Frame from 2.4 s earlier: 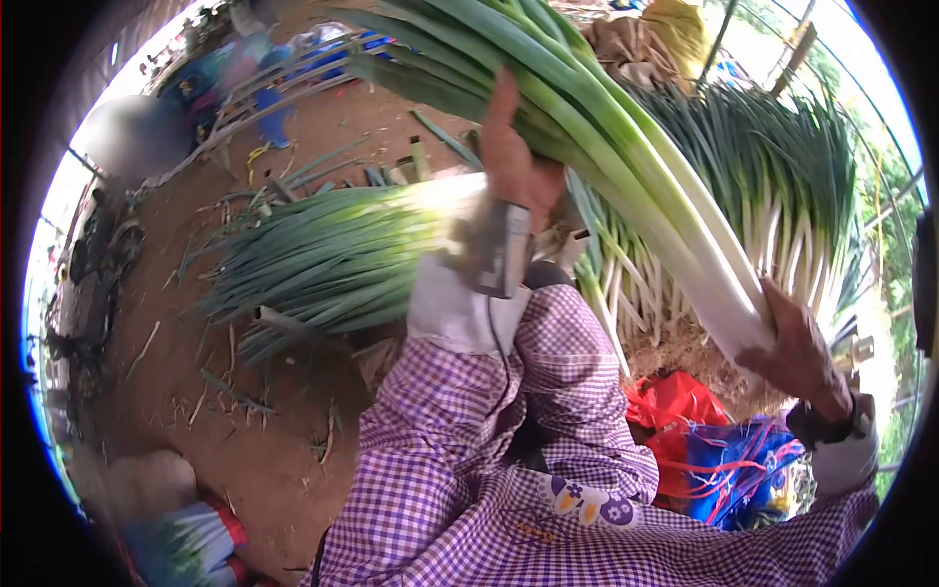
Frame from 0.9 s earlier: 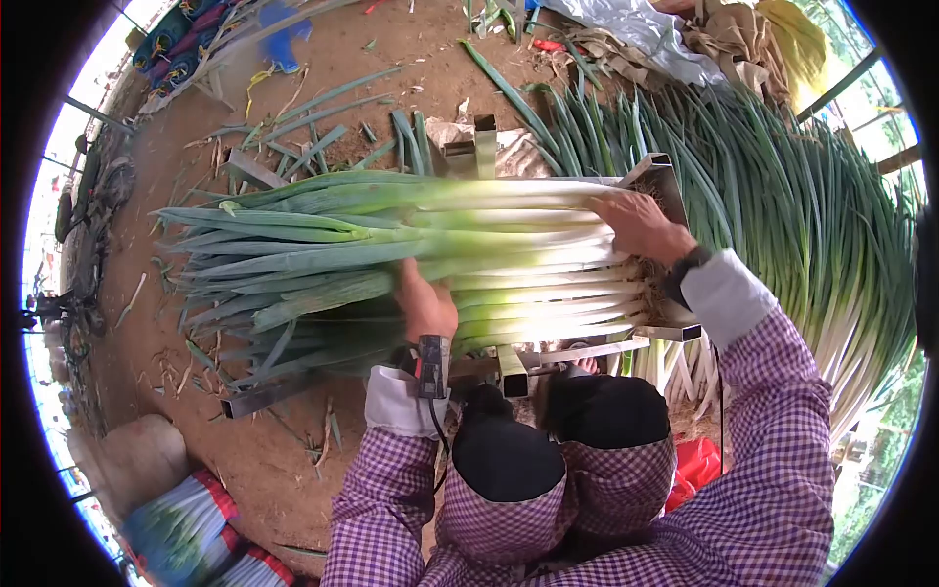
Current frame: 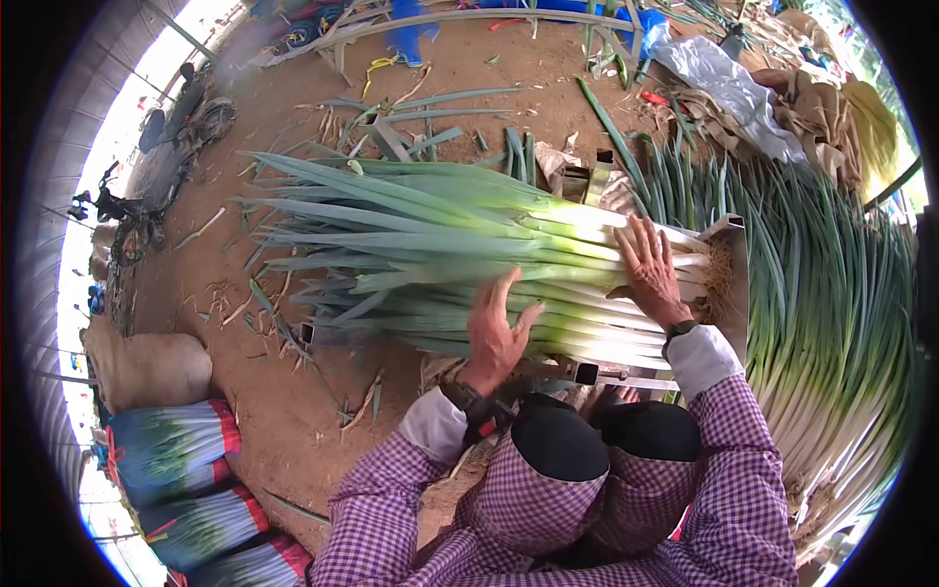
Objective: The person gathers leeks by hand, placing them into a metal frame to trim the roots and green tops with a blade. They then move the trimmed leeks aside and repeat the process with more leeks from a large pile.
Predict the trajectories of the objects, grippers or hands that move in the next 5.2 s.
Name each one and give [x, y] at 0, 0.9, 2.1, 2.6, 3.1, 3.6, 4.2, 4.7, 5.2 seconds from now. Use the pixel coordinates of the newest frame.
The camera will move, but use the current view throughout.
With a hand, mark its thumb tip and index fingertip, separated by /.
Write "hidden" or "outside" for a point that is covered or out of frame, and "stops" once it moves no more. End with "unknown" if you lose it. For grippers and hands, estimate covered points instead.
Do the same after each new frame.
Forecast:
left hand: [545, 310]/[514, 271] [522, 270]/[507, 218] [536, 285]/[540, 228] [540, 287]/[544, 231] [542, 283]/[546, 230] [545, 293]/[552, 237] [620, 277]/[639, 204] [737, 422]/[763, 364] [721, 424]/[751, 376]

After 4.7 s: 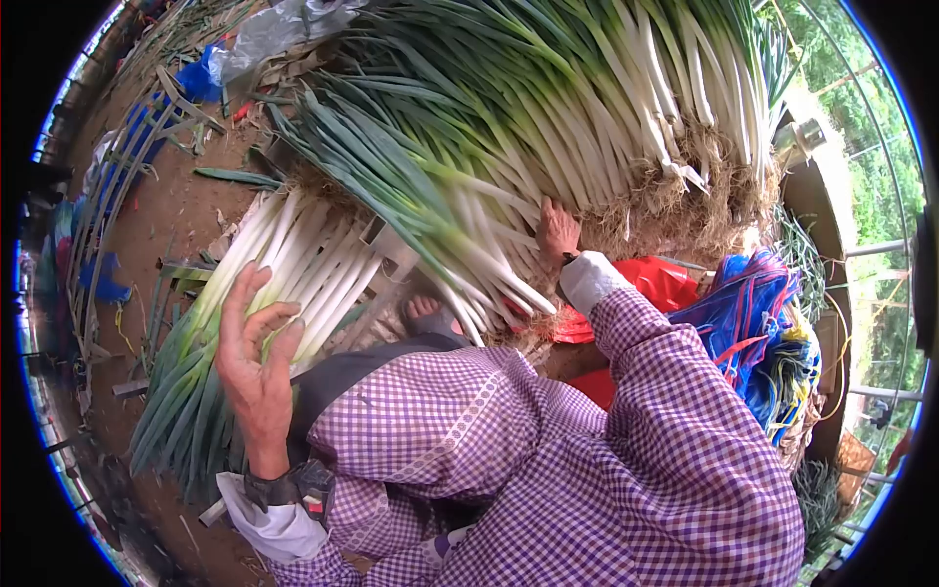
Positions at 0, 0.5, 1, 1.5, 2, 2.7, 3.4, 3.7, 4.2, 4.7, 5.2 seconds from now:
small bunch of leeks: hidden [473, 149] [471, 182] [482, 223] [509, 256] [503, 258] [470, 238] [467, 235] [503, 265] [528, 262] [540, 271]
left hand: [290, 324]/[250, 264] [303, 333]/[274, 273] [316, 317]/[291, 265] [510, 267]/[511, 277] [535, 284]/[543, 287] [539, 291]/[547, 291] [535, 286]/[539, 290] [535, 281]/[537, 283] [536, 283]/[546, 289] [531, 274]/[531, 276] [550, 275]/[545, 266]
right hand: [547, 219]/[546, 205] [534, 229]/[542, 216] [536, 315]/[539, 296] [556, 363]/[550, 344] [577, 395]/[578, 371] [594, 304]/[582, 290] [548, 213]/[562, 198] [546, 207]/[554, 204] [624, 361]/[604, 355] [614, 369]/[603, 359] [598, 398]/[592, 373]

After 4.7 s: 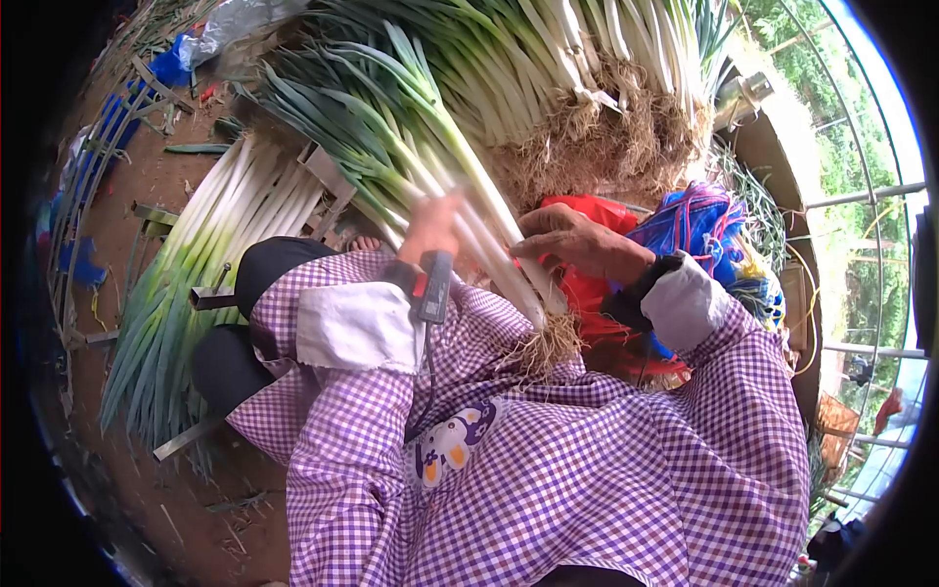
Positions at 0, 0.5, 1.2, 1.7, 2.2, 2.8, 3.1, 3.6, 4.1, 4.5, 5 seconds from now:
small bunch of leeks: [440, 169] [450, 173] [452, 168] [451, 173] [458, 186] [452, 188] [456, 189] [441, 178] [166, 210] [102, 308] [220, 314]
left hand: [451, 189]/[453, 194] [467, 187]/[465, 182] [473, 179]/[487, 184] [456, 164]/[468, 172] [451, 165]/[453, 166] [426, 138]/[421, 176] [404, 138]/[438, 154] [361, 128]/[414, 103] [56, 259]/[93, 163] [67, 393]/[65, 356] [187, 365]/[190, 347]
right hand: [521, 251]/[515, 249] [504, 276]/[503, 260] [507, 281]/[497, 274] [525, 322]/[518, 315] [547, 360]/[536, 339] [537, 364]/[531, 341] [551, 364]/[543, 341] [594, 366]/[585, 330] [441, 239]/[426, 199] [197, 196]/[179, 196] [293, 210]/[275, 209]

